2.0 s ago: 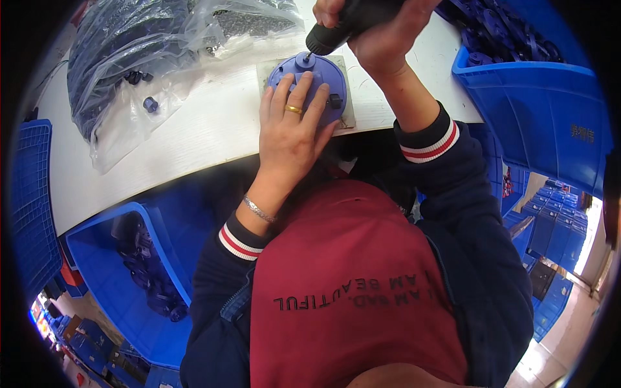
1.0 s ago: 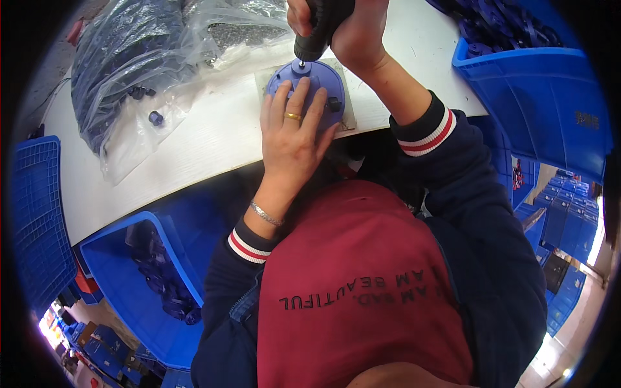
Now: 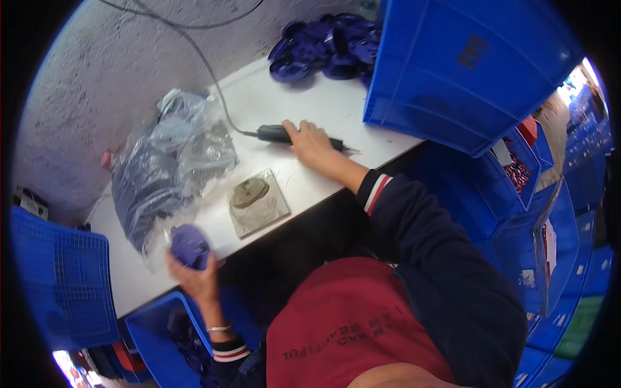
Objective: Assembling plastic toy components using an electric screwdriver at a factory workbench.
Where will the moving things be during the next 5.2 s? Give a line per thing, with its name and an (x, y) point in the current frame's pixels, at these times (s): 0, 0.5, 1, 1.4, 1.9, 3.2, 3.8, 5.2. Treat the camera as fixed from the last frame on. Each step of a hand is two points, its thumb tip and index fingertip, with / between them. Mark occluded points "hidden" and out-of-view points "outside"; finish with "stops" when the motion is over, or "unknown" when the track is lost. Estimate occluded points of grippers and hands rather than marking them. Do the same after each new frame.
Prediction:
heap of purple toy bases: (328, 48) (328, 48) (345, 41) (351, 56) (330, 59) (329, 92) (332, 92) (308, 74)
left hand: (210, 255)/(167, 250) (176, 265)/(139, 252) (324, 42)/(314, 22) (318, 37)/(309, 35) (294, 65)/(283, 48) (214, 254)/(201, 253) (209, 256)/(205, 254) (376, 240)/(372, 196)
right hand: (294, 148)/(290, 124) (343, 159)/(336, 145) (355, 163)/(354, 150) (356, 167)/(354, 154) (355, 157)/(355, 145) (334, 14)/(351, 12) (327, 28)/(332, 27) (414, 71)/(408, 70)

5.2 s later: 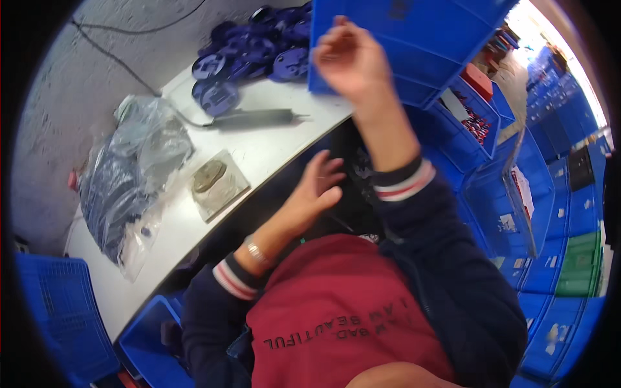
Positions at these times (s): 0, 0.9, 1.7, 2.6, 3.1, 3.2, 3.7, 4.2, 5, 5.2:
round purple toy base: (290, 65) (280, 71) (220, 179) (270, 190) (260, 194) (264, 193) (255, 211) (254, 214) (243, 221) (241, 221)
small purple and black caster wheel: (146, 232) (146, 232) (146, 232) (136, 247) (212, 196) (216, 195) (222, 196) (220, 199) hidden hidden
left hand: (331, 192)/(320, 155) (243, 232)/(245, 222) (230, 191)/(213, 170) (143, 242)/(136, 239) (203, 199)/(206, 185) (208, 200)/(213, 185) (220, 203)/(220, 195) (217, 205)/(217, 195) (225, 206)/(232, 198) (223, 206)/(231, 199)
right hand: (337, 32)/(331, 31) (283, 75)/(272, 68) (236, 160)/(235, 158) (270, 159)/(260, 168) (262, 164)/(251, 173) (267, 163)/(254, 170) (252, 177)/(241, 182) (250, 181)/(242, 184) (240, 192)/(234, 191) (239, 193)/(233, 192)

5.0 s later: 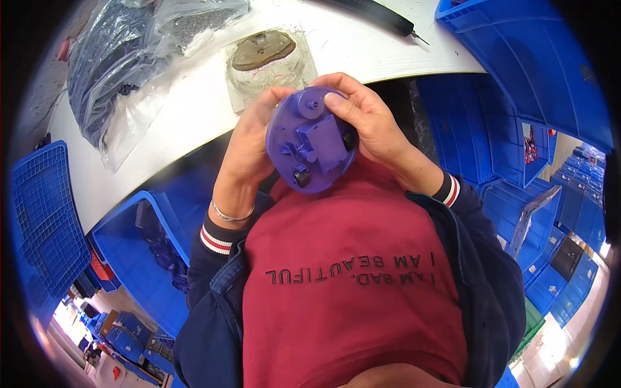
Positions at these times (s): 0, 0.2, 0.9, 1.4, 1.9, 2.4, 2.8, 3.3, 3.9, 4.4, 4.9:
round purple toy base: (311, 140) (309, 138) (361, 110) (368, 112) (328, 125) (326, 121) (318, 125) (296, 108) (277, 59) (276, 64) (270, 54)
small purple and black caster wheel: hidden hidden (310, 103) (332, 92) (329, 114) (325, 143) (322, 162) hidden hidden hidden hidden
left hand: (293, 109)/(302, 96) (289, 107)/(299, 96) (292, 106)/(304, 94) (328, 90)/(331, 80) (308, 103)/(313, 85) (299, 147)/(312, 119) (305, 161)/(318, 136) (278, 122)/(282, 106) (251, 45)/(235, 33) (255, 51)/(243, 36) (250, 35)/(249, 29)
right hand: (325, 97)/(309, 87) (321, 97)/(308, 87) (340, 80)/(314, 85) (353, 82)/(329, 92) (344, 78)/(330, 77) (342, 133)/(338, 123) (344, 151)/(345, 149) (309, 96)/(293, 82) (270, 32)/(271, 23) (277, 41)/(274, 30) (303, 25)/(305, 16)

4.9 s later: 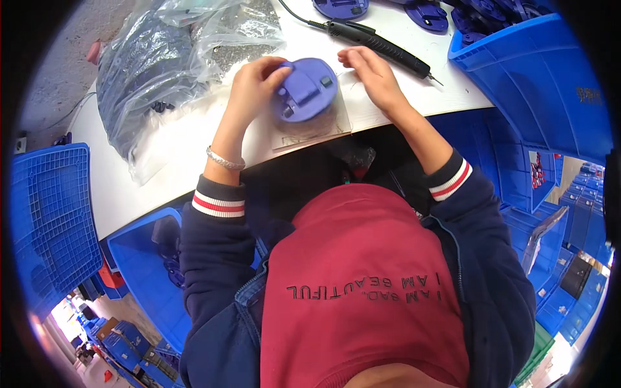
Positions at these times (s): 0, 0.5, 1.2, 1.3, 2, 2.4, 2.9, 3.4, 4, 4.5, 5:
round purple toy base: (305, 90) (225, 75) (238, 101) (241, 100) (278, 109) (320, 113) (333, 141) (340, 144) (334, 144) (336, 147) (330, 157)
small purple and black caster wheel: hidden (287, 55) (276, 90) (278, 89) hidden hidden (339, 174) (350, 187) (340, 187) (339, 190) (333, 192)
left hand: (288, 70)/(285, 64) (230, 75)/(245, 62) (235, 96)/(259, 81) (236, 95)/(260, 80) (250, 99)/(267, 85) (312, 129)/(296, 87) (312, 172)/(325, 145) (324, 178)/(344, 158) (318, 180)/(330, 162) (317, 181)/(331, 161) (306, 185)/(326, 166)
right hand: (336, 66)/(336, 57) (285, 67)/(294, 50) (289, 96)/(281, 78) (289, 96)/(281, 79) (290, 102)/(287, 89) (340, 113)/(321, 98) (360, 160)/(354, 159) (363, 182)/(361, 183) (370, 183)/(376, 181) (384, 183)/(388, 183) (375, 172)/(373, 156)

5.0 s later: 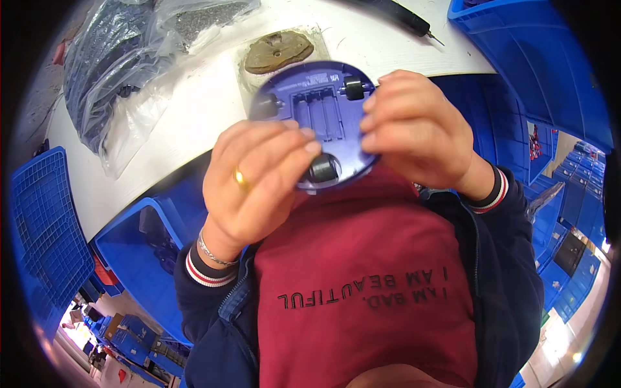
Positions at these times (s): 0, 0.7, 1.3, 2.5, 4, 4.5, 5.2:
round purple toy base: (315, 124) (318, 125) (291, 59) (193, 40) (278, 41) (278, 53) (273, 50)
small purple and black caster wheel: (322, 169) hidden hidden (269, 17) (345, 37) (344, 45) (376, 47)
left hand: (288, 161)/(311, 136) (299, 140)/(305, 122) (267, 44)/(256, 35) (150, 48)/(198, 19) (172, 54)/(273, 6) (171, 82)/(261, 17) (165, 61)/(295, 15)
right hand: (374, 141)/(373, 122) (338, 121)/(316, 101) (285, 29)/(281, 29) (282, 34)/(294, 17) (347, 53)/(354, 31) (346, 63)/(354, 41) (375, 68)/(390, 40)

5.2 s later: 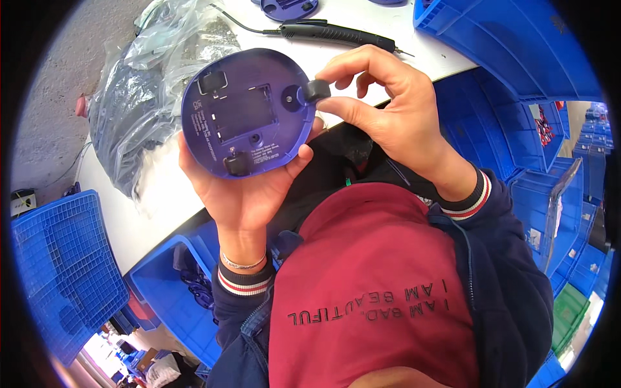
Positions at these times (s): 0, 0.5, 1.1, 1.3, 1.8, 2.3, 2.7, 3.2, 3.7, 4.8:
round purple toy base: (248, 113) (256, 111) (264, 112) (260, 114) (280, 111) (356, 135) (340, 145) (320, 166) (308, 156) (295, 150)
small purple and black caster wheel: (313, 92) (343, 61) (326, 93) (326, 93) (321, 86) (331, 123) (339, 155) (348, 196) (334, 186) (319, 183)
left hand: (176, 131)/(258, 81) (170, 141)/(255, 74) (171, 151)/(253, 79) (167, 157)/(250, 79) (211, 150)/(271, 80) (354, 174)/(359, 105) (328, 167)/(314, 122) (326, 196)/(330, 175) (312, 193)/(317, 173) (301, 191)/(297, 173)
right hand: (324, 107)/(327, 81) (353, 77)/(340, 40) (343, 104)/(327, 77) (343, 103)/(325, 76) (333, 101)/(320, 80) (372, 92)/(339, 93) (368, 140)/(340, 114) (357, 172)/(349, 167) (351, 177)/(352, 172) (342, 174)/(336, 171)

